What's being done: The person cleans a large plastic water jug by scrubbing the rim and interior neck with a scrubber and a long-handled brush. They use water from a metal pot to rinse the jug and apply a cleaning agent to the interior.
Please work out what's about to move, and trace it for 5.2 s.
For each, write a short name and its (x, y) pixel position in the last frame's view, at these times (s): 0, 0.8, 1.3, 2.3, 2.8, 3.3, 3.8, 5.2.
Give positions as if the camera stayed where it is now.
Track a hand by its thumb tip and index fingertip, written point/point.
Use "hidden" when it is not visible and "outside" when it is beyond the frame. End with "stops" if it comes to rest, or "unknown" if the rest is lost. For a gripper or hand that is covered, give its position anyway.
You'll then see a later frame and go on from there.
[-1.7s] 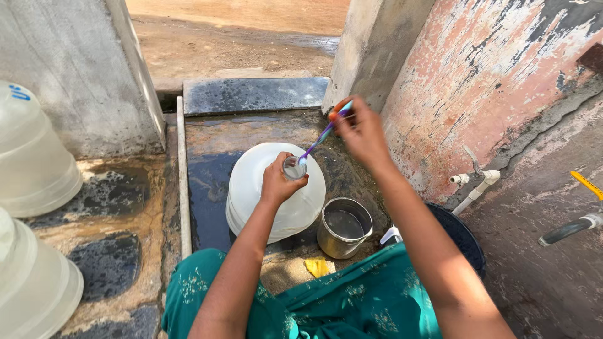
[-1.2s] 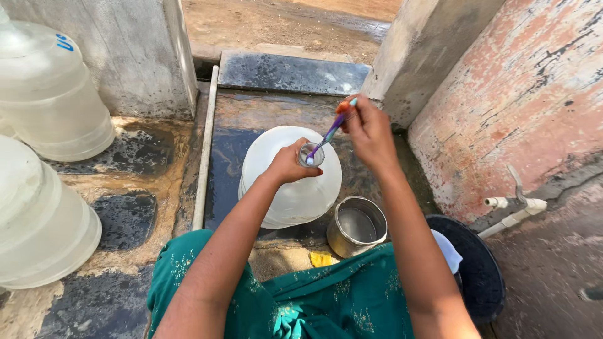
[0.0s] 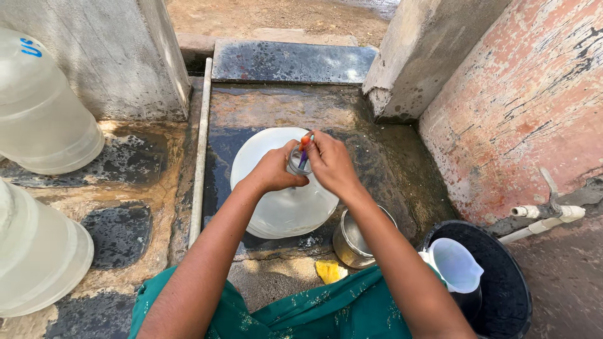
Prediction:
purple and teal toothbrush: (304, 154) (338, 143) (341, 144) (332, 143) (336, 144) (329, 156) (316, 160) (294, 160)
left hand: (305, 184)/(300, 152) (305, 187)/(303, 158) (304, 186)/(306, 159) (304, 187)/(305, 161) (304, 188)/(305, 162) (305, 192)/(308, 166) (302, 194)/(306, 166) (298, 191)/(303, 161)
right hand: (309, 137)/(308, 141) (357, 119)/(346, 130) (359, 116)/(349, 126) (353, 114)/(343, 126) (359, 115)/(349, 128) (339, 127)/(334, 142) (317, 135)/(320, 148) (300, 157)/(301, 152)

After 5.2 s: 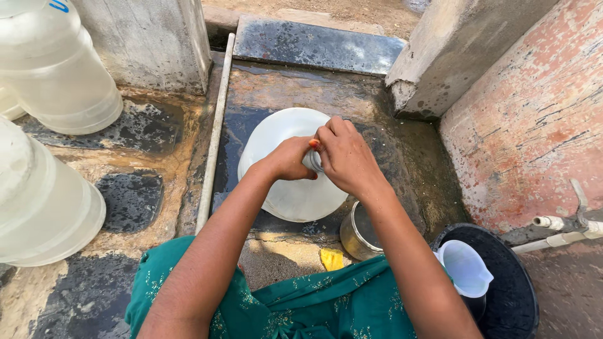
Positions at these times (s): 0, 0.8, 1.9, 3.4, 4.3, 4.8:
purple and teal toothbrush: (316, 147) (328, 144) (331, 142) (344, 153) (327, 145) (327, 153)
left hand: (314, 179)/(322, 149) (313, 178)/(329, 136) (303, 164)/(322, 139) (302, 179)/(325, 156) (309, 179)/(325, 139) (310, 182)/(328, 140)
right hand: (322, 145)/(323, 140) (333, 124)/(333, 132) (343, 127)/(340, 132) (351, 137)/(348, 143) (339, 128)/(333, 135) (331, 139)/(331, 138)

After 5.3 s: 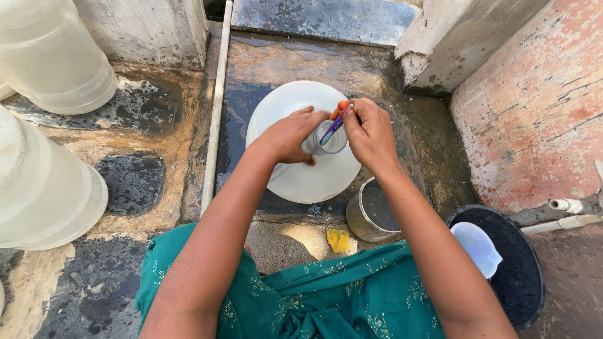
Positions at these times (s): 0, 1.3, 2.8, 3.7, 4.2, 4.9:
left hand: (311, 167)/(326, 119) (296, 153)/(313, 114) (318, 168)/(303, 100) (329, 158)/(329, 115) (331, 164)/(334, 120) (328, 151)/(339, 110)
right hand: (340, 106)/(339, 116) (341, 116)/(341, 116) (350, 110)/(351, 110) (341, 112)/(342, 114) (343, 126)/(344, 124) (347, 118)/(347, 117)

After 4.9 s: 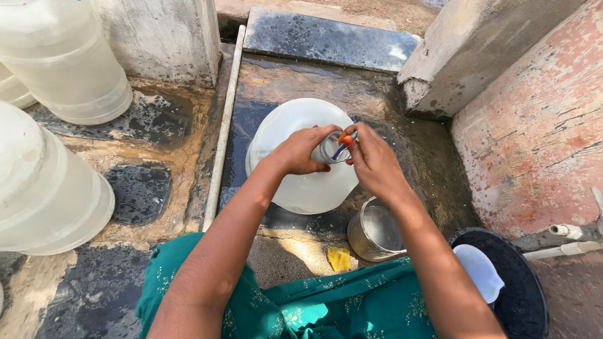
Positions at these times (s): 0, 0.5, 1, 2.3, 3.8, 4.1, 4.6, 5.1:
purple and teal toothbrush: (342, 147) (346, 127) (337, 129) (324, 157) (335, 148) (368, 134) (364, 135) (340, 140)
left hand: (328, 170)/(339, 132) (315, 167)/(330, 131) (304, 154)/(327, 132) (303, 163)/(320, 153) (312, 154)/(329, 132) (314, 156)/(330, 140) (313, 158)/(330, 139) (326, 164)/(330, 123)
right hand: (346, 140)/(346, 139) (359, 103)/(351, 114) (346, 112)/(341, 120) (330, 145)/(327, 142) (341, 131)/(339, 134) (386, 114)/(378, 126) (377, 119)/(371, 124) (345, 130)/(347, 129)

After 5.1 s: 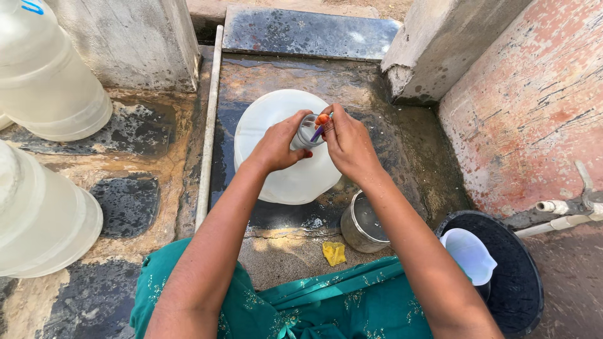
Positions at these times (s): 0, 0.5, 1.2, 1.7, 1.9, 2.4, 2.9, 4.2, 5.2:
purple and teal toothbrush: (319, 131) (333, 120) (325, 128) (324, 124) (313, 129) (311, 133) (314, 130) (320, 134) (316, 137)
left hand: (310, 157)/(310, 114) (291, 157)/(304, 126) (294, 151)/(313, 131) (296, 150)/(313, 126) (295, 150)/(311, 129) (295, 150)/(308, 127) (295, 152)/(313, 126) (305, 153)/(321, 124) (302, 152)/(320, 126)
right hand: (324, 120)/(326, 119) (346, 98)/(344, 108) (337, 109)/(335, 113) (335, 103)/(333, 111) (320, 106)/(317, 113) (318, 109)/(316, 113) (320, 109)/(319, 117) (325, 112)/(330, 116) (318, 119)/(324, 121)

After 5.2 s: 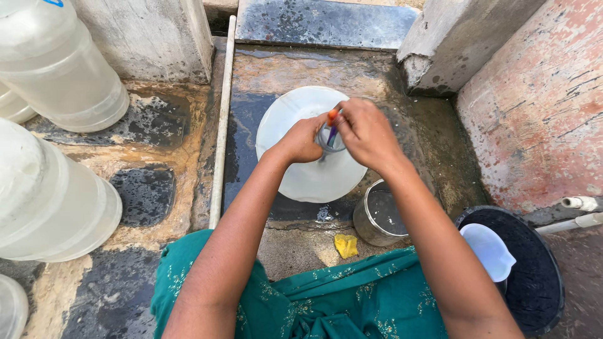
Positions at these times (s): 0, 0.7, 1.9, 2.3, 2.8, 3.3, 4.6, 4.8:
purple and teal toothbrush: (334, 131) (349, 118) (355, 120) (339, 131) (335, 127) (362, 112) (328, 127) (342, 119)
left hand: (317, 146)/(336, 120) (314, 147)/(333, 128) (315, 152)/(331, 125) (318, 155)/(336, 122) (331, 153)/(331, 109) (314, 159)/(325, 122) (306, 148)/(325, 118) (304, 147)/(324, 123)
right hand: (336, 113)/(342, 115) (354, 96)/(355, 105) (365, 100)/(362, 106) (340, 108)/(344, 112) (340, 113)/(342, 114) (379, 94)/(373, 103) (331, 109)/(334, 112) (355, 99)/(352, 107)

